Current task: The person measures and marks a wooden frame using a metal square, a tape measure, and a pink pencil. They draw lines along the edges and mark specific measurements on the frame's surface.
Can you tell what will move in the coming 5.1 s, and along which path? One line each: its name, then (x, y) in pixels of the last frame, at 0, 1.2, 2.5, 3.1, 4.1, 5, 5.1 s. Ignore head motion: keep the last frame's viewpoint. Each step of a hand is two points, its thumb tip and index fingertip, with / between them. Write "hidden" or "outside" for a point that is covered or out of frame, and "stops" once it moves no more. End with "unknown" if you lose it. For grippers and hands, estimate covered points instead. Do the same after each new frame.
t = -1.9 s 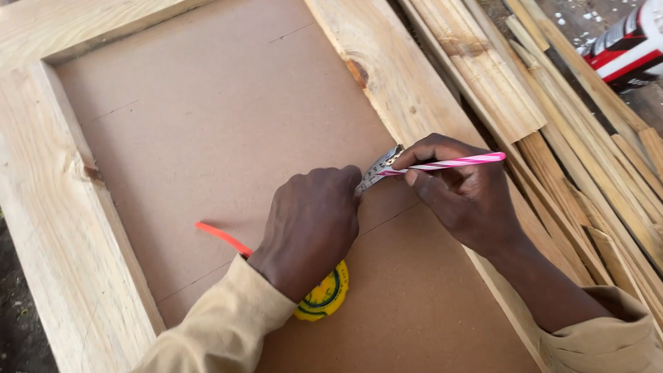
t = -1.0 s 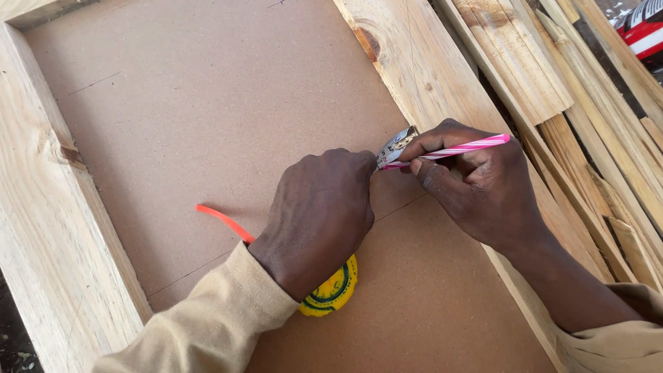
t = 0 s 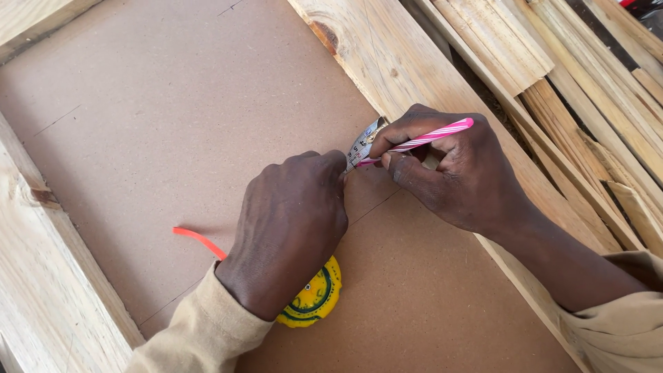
yellow tape measure: (312, 294) (344, 332) (344, 337) (345, 339) outside outside outside
pink and white striped pencil: (416, 142) (470, 172) (451, 183) (472, 162) (409, 147) (372, 142) (369, 147)
left hand: (333, 182)/(331, 192) (359, 214)/(353, 229) (355, 219)/(358, 228) (352, 223)/(355, 229) (154, 319)/(141, 341) (145, 311)/(129, 336) (145, 314)/(135, 343)
right hand: (388, 158)/(371, 157) (429, 187)/(419, 191) (417, 194)/(401, 200) (430, 160)/(412, 161) (373, 166)/(365, 157) (331, 171)/(331, 162) (330, 171)/(327, 164)

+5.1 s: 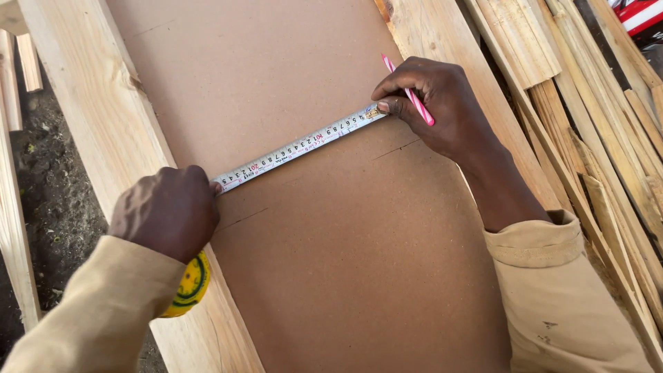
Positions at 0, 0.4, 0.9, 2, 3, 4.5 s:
yellow tape measure: (187, 285) (192, 284) (183, 283) (172, 278) (159, 276) (170, 276)
left hand: (209, 189)/(195, 212) (211, 187)/(190, 212) (213, 190)/(179, 217) (214, 189)/(173, 206) (216, 176)/(169, 220) (213, 185)/(179, 202)

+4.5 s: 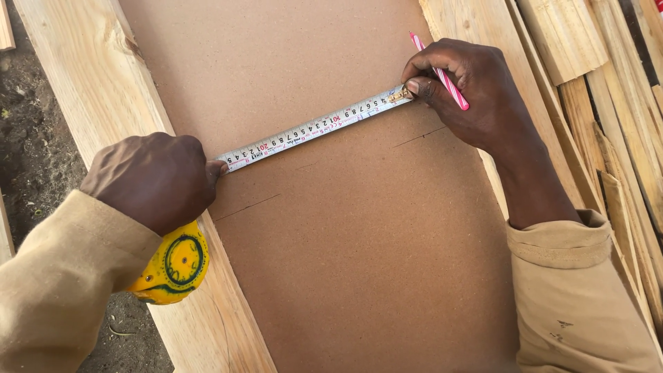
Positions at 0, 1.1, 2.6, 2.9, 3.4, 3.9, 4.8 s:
yellow tape measure: (174, 264) (182, 260) (225, 265) (225, 268) (222, 267) (211, 304) (215, 307)
pink and white striped pencil: (439, 73) (458, 62) (282, 157) (283, 160) (286, 159) (301, 214) (322, 217)
left hand: (218, 165)/(180, 182) (215, 165)/(179, 179) (229, 169)/(220, 172) (230, 171)/(218, 172) (229, 175)/(220, 176) (229, 207)/(227, 209) (228, 216)/(221, 223)
right hand: (409, 82)/(407, 88) (425, 63)/(417, 60) (248, 164)/(244, 158) (249, 165)/(243, 159) (252, 164)/(245, 157) (292, 202)/(270, 176) (320, 210)/(299, 180)

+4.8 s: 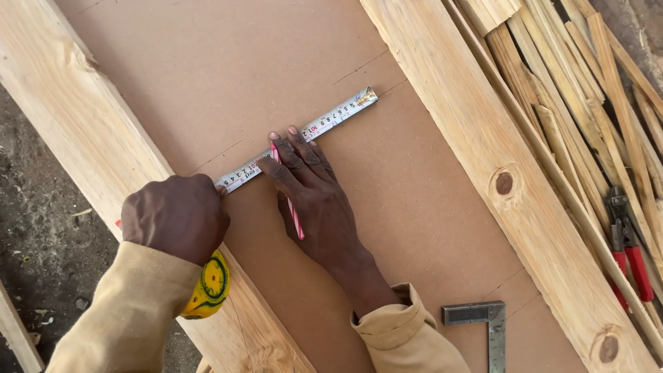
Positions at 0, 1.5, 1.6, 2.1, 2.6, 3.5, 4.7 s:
yellow tape measure: (207, 286) (226, 290) (226, 290) (227, 292) (229, 288) (219, 292) (284, 308)
pink and white striped pencil: (287, 191) (257, 183) (254, 184) (252, 188) (253, 187) (379, 304) (515, 351)
metal try square with black handle: (495, 327) (495, 327) (495, 327) (495, 327) (495, 327) (495, 327) (512, 279)
left hand: (205, 208)/(201, 216) (219, 207)/(211, 209) (220, 207)/(210, 207) (219, 200)/(211, 206) (219, 198)/(211, 204) (260, 198)/(258, 203) (293, 241)/(281, 240)
right hand: (284, 185)/(259, 161) (229, 191)/(222, 186) (227, 191)/(221, 186) (222, 193)/(217, 188) (223, 189)/(217, 186) (370, 274)/(375, 257) (501, 322)/(514, 317)

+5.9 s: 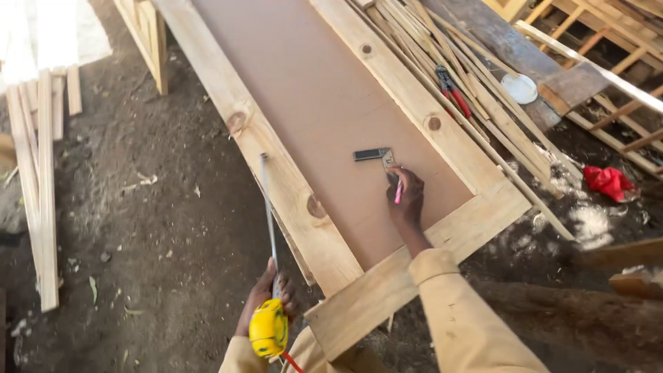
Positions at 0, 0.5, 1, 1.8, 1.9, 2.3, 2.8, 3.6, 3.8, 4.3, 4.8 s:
yellow tape measure: (268, 327) (330, 246) (377, 200) (396, 188) (394, 181) (405, 179) (391, 219) (393, 219) (393, 219) (390, 226) (393, 221)
pink and white striped pencil: (400, 189) (376, 195) (405, 136) (474, 153) (471, 150) (465, 155) (467, 154) (459, 156) (459, 156) (476, 157) (464, 163)
metal try square with black handle: (388, 165) (380, 168) (340, 129) stops
left hand: (276, 262)/(283, 286) (328, 265)/(342, 287) unknown
right hand: (394, 191)/(395, 173) (374, 188)/(372, 175) (386, 136)/(380, 147) (454, 153)/(450, 151) (453, 151)/(450, 148) (449, 153)/(446, 147) (450, 154)/(444, 154) (449, 159)/(445, 161) (448, 158)/(445, 161) (461, 157)/(460, 160) (453, 165)/(451, 166)

